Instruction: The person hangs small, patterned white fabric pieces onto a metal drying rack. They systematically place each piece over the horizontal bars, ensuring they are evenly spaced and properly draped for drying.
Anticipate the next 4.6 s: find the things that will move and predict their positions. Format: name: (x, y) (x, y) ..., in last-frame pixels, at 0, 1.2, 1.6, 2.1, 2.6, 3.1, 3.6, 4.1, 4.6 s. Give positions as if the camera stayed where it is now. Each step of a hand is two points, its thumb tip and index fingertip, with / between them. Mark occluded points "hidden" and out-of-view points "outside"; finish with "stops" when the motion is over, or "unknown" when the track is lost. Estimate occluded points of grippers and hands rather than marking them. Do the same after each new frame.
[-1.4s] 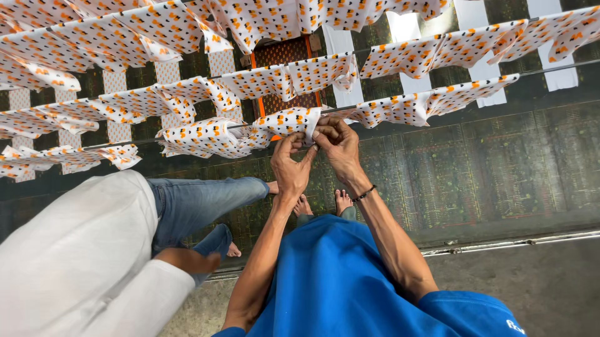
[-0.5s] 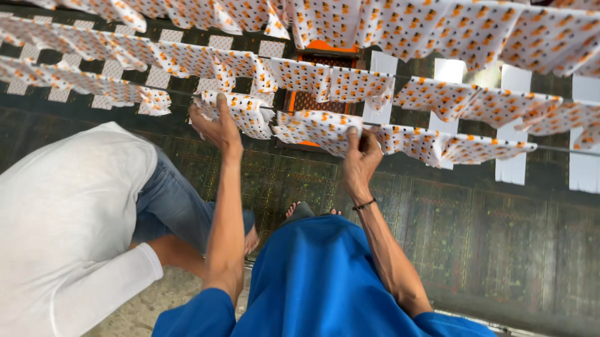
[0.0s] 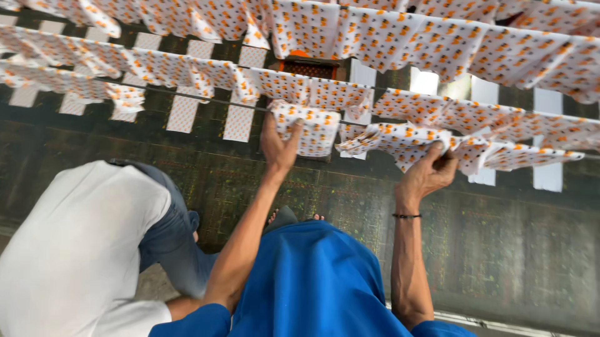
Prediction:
bunch of orange-patterned white fabric pieces: (306, 127) (374, 148) (375, 146) (374, 146) (370, 146) (356, 144) stops
bunch of orange-patterned white fabric pieces: (403, 142) (482, 165) stops
orange-patterned white fabric piece: hidden hidden hidden hidden (388, 150) (388, 163) (318, 139) (285, 135) (272, 139)
left hand: (303, 121)/(281, 107) (393, 182)/(393, 169) (380, 181)/(383, 180) (382, 180)/(385, 178) (375, 182)/(380, 180) (347, 130)/(374, 156) (298, 109)/(299, 111) (262, 131)/(255, 121) (254, 131)/(253, 126)
right hand: (438, 144)/(440, 146) (408, 165)/(410, 167) (398, 170)/(405, 168) (398, 171)/(405, 168) (395, 165)/(394, 166) (399, 140)/(393, 143) (320, 119)/(317, 121) (293, 141)/(295, 147) (282, 133)/(283, 126)

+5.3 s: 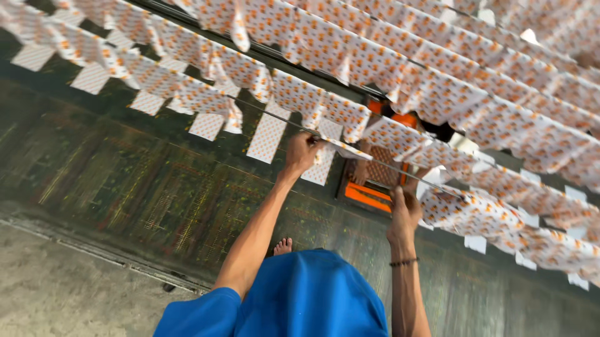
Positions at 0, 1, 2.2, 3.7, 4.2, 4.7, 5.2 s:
bunch of orange-patterned white fabric pieces: (464, 212) (464, 212) (483, 223) (473, 228) (472, 217) (487, 223) (482, 221)
orange-patterned white fabric piece: (341, 149) (262, 123) stops
left hand: (326, 143)/(322, 139) (306, 157)/(297, 148) (467, 225)/(462, 212) (480, 240)/(482, 232) (472, 237)/(477, 232) (478, 244)/(473, 234) (474, 240)/(470, 230)
right hand: (398, 187)/(400, 187) (480, 203)/(490, 207) (491, 227)/(488, 232) (479, 236)/(485, 234) (473, 231)/(478, 229) (490, 238)/(494, 235) (477, 233)/(483, 233)

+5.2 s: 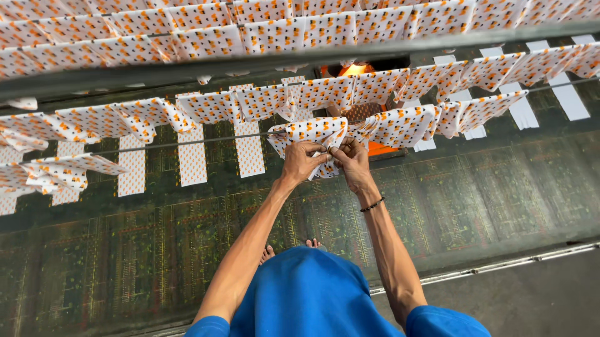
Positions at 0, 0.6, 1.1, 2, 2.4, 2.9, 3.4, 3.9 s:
bunch of orange-patterned white fabric pieces: (309, 137) (304, 133) (276, 140) (276, 140) (276, 140) (276, 140) (276, 140) (305, 135)
orange-patterned white fabric piece: hidden (322, 131) (316, 137) (237, 153) (229, 150) (148, 161) (143, 156) (143, 156)
left hand: (332, 155)/(327, 149) (324, 151)/(326, 148) (278, 129)/(301, 138) (223, 140)/(225, 145) (212, 148)/(214, 151) (128, 158)/(128, 156) (210, 165)/(203, 162) (333, 158)/(325, 147)
right hand: (331, 148)/(338, 144) (339, 134)/(339, 142) (326, 115)/(323, 117) (253, 143)/(258, 137) (252, 146)/(255, 146) (162, 156)/(174, 151) (334, 154)/(344, 153) (335, 142)/(338, 140)

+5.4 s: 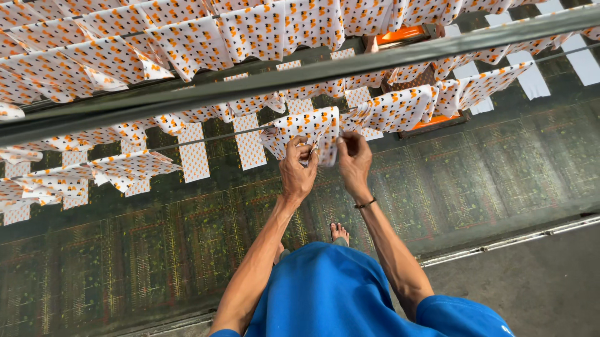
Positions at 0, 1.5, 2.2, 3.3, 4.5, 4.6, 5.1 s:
bunch of orange-patterned white fabric pieces: (298, 134) (297, 128) (335, 115) (399, 111) (402, 110) (404, 110) (390, 109)
orange-patterned white fabric piece: (319, 134) (196, 154) stops
left hand: (314, 152)/(307, 140) (176, 153)/(176, 151) (327, 127)/(309, 114) (437, 130)/(420, 130) (418, 127)/(420, 124) (420, 127)/(422, 126) (396, 104)/(386, 113)
right hand: (338, 136)/(341, 136) (204, 150)/(214, 148) (351, 112)/(354, 107) (423, 121)/(422, 120) (435, 124)/(441, 121) (439, 118)/(440, 119) (434, 84)/(425, 89)

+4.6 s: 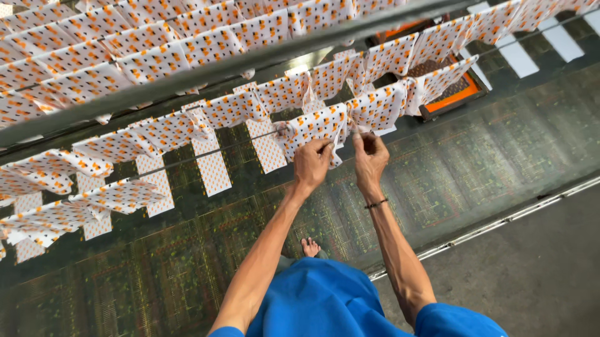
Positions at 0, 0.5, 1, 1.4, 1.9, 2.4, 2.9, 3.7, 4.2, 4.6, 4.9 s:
bunch of orange-patterned white fabric pieces: (313, 130) (294, 132) (294, 132) (294, 132) (294, 132) (294, 132) (294, 132) (321, 127) (327, 129) (315, 132) (315, 132)
orange-patterned white fabric piece: (328, 131) (320, 122) (271, 118) (211, 155) (204, 159) (178, 171) stops
orange-patterned white fabric piece: hidden hidden hidden hidden hidden hidden hidden hidden (334, 130) (335, 126) (325, 120)
left hand: (332, 145)/(335, 143) (294, 128)/(300, 135) (244, 103)/(253, 113) (179, 147)/(180, 145) (186, 163)/(184, 159) (160, 176)/(157, 174) (198, 189)/(185, 184) (344, 146)/(340, 135) (337, 151)/(330, 141) (308, 144)/(298, 149) (304, 119)/(310, 122)
right hand: (352, 133)/(355, 134) (337, 103)/(333, 108) (289, 97)/(285, 100) (223, 138)/(223, 146) (217, 151)/(222, 147) (185, 165)/(194, 159) (320, 151)/(329, 147) (343, 135)/(343, 133) (350, 143)/(355, 138) (337, 109)/(329, 116) (331, 104)/(322, 109)

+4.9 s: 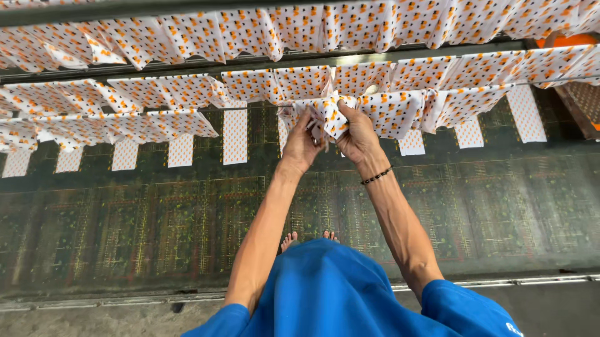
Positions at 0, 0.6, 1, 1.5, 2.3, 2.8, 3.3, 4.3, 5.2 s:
bunch of orange-patterned white fabric pieces: (298, 118) (298, 118) (298, 118) (298, 118) (437, 108) (481, 113) (510, 114) (591, 108) (591, 108)
orange-patterned white fabric piece: (329, 115) (255, 126) (244, 130) (247, 121) stops
orange-patterned white fabric piece: hidden hidden hidden hidden hidden hidden (494, 115) (490, 118) (452, 97)
left hand: (308, 108)/(316, 114) (236, 116)/(235, 116) (226, 127)/(221, 122) (265, 131)/(247, 122) (418, 97)/(408, 102) (491, 133)/(469, 123) (495, 142)/(487, 134) (492, 137)/(468, 128) (427, 81)/(424, 88)
right hand: (340, 102)/(331, 104) (270, 113)/(279, 115) (262, 129)/(264, 125) (455, 111)/(487, 121) (558, 106)/(573, 111) (496, 128)/(498, 127) (502, 133)/(496, 132) (506, 121)/(499, 121) (488, 73)/(478, 82)

